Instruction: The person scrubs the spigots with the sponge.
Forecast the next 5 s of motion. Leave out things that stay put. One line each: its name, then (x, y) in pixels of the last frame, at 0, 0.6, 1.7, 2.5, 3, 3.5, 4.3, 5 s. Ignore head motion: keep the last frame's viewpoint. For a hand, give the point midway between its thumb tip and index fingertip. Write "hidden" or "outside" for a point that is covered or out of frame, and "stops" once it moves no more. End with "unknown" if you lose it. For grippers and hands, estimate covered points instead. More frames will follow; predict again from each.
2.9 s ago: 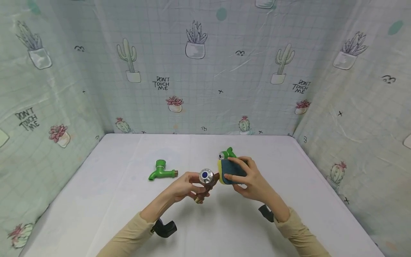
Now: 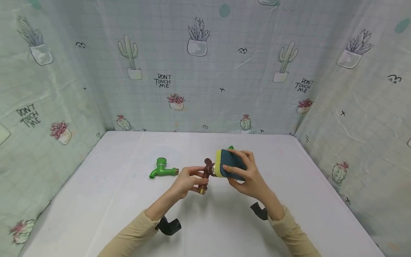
yellow and dark green sponge: (231, 164) (246, 161) (247, 161) (245, 163) (254, 166) (269, 173) (283, 174) (283, 175)
brown spigot: (207, 174) (196, 164) (205, 165) (203, 166) (204, 163) stops
left hand: (206, 175) (195, 169) (198, 167) (188, 159) (186, 158) (207, 146) (228, 154) (225, 156)
right hand: (224, 173) (240, 168) (240, 168) (239, 170) (247, 173) (263, 178) (277, 178) (277, 179)

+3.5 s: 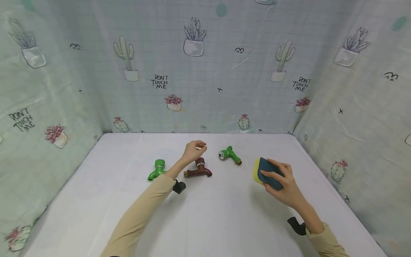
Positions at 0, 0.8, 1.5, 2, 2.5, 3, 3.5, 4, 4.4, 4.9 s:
yellow and dark green sponge: (268, 173) (282, 174) (282, 174) (275, 173) (255, 172) (239, 167) (234, 169) (231, 169) (228, 166) (228, 160)
green spigot: (230, 154) (230, 154) (234, 153) (235, 154) (215, 157) (223, 165) (223, 165) (219, 164) (216, 171) (219, 181)
left hand: (205, 147) (226, 155) (224, 156) (223, 162) (208, 166) (211, 169) (212, 169) (206, 169) (207, 172) (206, 173)
right hand: (262, 179) (276, 178) (276, 179) (267, 178) (247, 178) (232, 174) (226, 176) (222, 177) (220, 172) (221, 169)

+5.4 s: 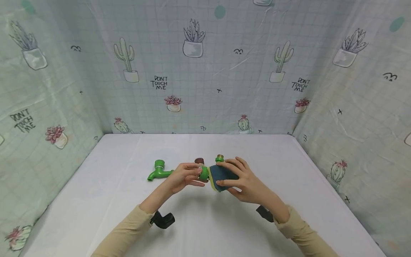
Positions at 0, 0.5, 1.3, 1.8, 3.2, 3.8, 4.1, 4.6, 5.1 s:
yellow and dark green sponge: (223, 178) (229, 165) (224, 178) (224, 176) (240, 164) (236, 166) (230, 172) (223, 175) (225, 176)
green spigot: (207, 173) (213, 180) (208, 172) (208, 174) (212, 171) (215, 171) (212, 174) (218, 161) (224, 159)
left hand: (203, 170) (204, 174) (206, 166) (205, 164) (205, 163) (206, 166) (210, 164) (213, 165) (211, 169)
right hand: (220, 188) (228, 175) (219, 189) (220, 187) (233, 176) (230, 177) (225, 183) (218, 187) (221, 188)

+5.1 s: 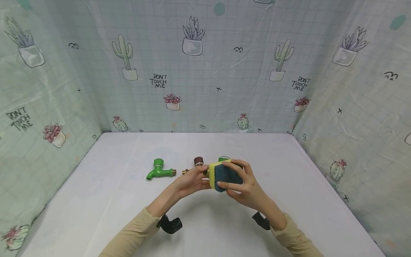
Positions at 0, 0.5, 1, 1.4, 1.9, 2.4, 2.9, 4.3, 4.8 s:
yellow and dark green sponge: (225, 176) (229, 174) (234, 169) (224, 179) (232, 174) (239, 168) (234, 168) (238, 171) (235, 173)
green spigot: (223, 158) (213, 174) (215, 172) (212, 168) (214, 173) (215, 169) (215, 167) (214, 172) (213, 180)
left hand: (211, 168) (206, 175) (208, 175) (208, 174) (204, 176) (205, 172) (207, 170) (206, 175) (202, 182)
right hand: (221, 187) (225, 186) (227, 182) (220, 191) (228, 186) (234, 178) (228, 179) (231, 180) (232, 185)

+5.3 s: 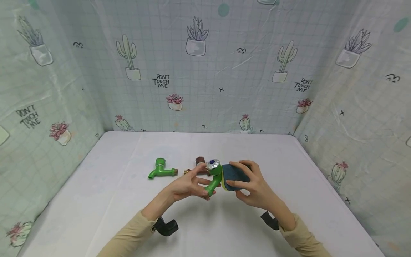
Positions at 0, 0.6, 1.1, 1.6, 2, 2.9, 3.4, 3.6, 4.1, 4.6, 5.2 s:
yellow and dark green sponge: (236, 177) (226, 187) (234, 179) (233, 184) (228, 187) (236, 179) (228, 184) (231, 186) (228, 186) (232, 183) (231, 183)
green spigot: (216, 178) (220, 172) (217, 174) (212, 172) (211, 168) (209, 162) (207, 163) (207, 161) (209, 162) stops
left hand: (207, 178) (212, 175) (212, 176) (209, 165) (205, 159) (205, 158) (207, 162) (207, 162) (211, 168) (202, 162) (208, 163)
right hand: (230, 188) (223, 198) (230, 193) (228, 194) (222, 198) (229, 189) (221, 195) (223, 197) (221, 197) (224, 194) (224, 194)

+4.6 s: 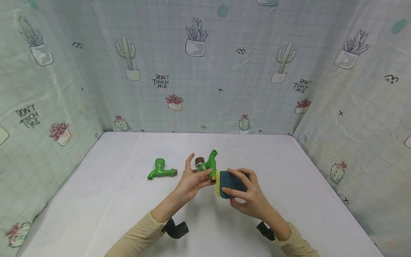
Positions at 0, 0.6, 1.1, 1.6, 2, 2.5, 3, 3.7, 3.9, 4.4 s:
yellow and dark green sponge: (232, 184) (231, 184) (226, 187) (231, 185) (232, 182) (229, 182) (228, 183) (234, 173) (235, 169) (232, 167)
left hand: (202, 163) (207, 164) (208, 166) (206, 165) (206, 164) (208, 165) (210, 167) (210, 169) stops
right hand: (224, 195) (224, 194) (220, 197) (224, 195) (224, 194) (222, 193) (222, 193) (227, 184) (227, 178) (225, 177)

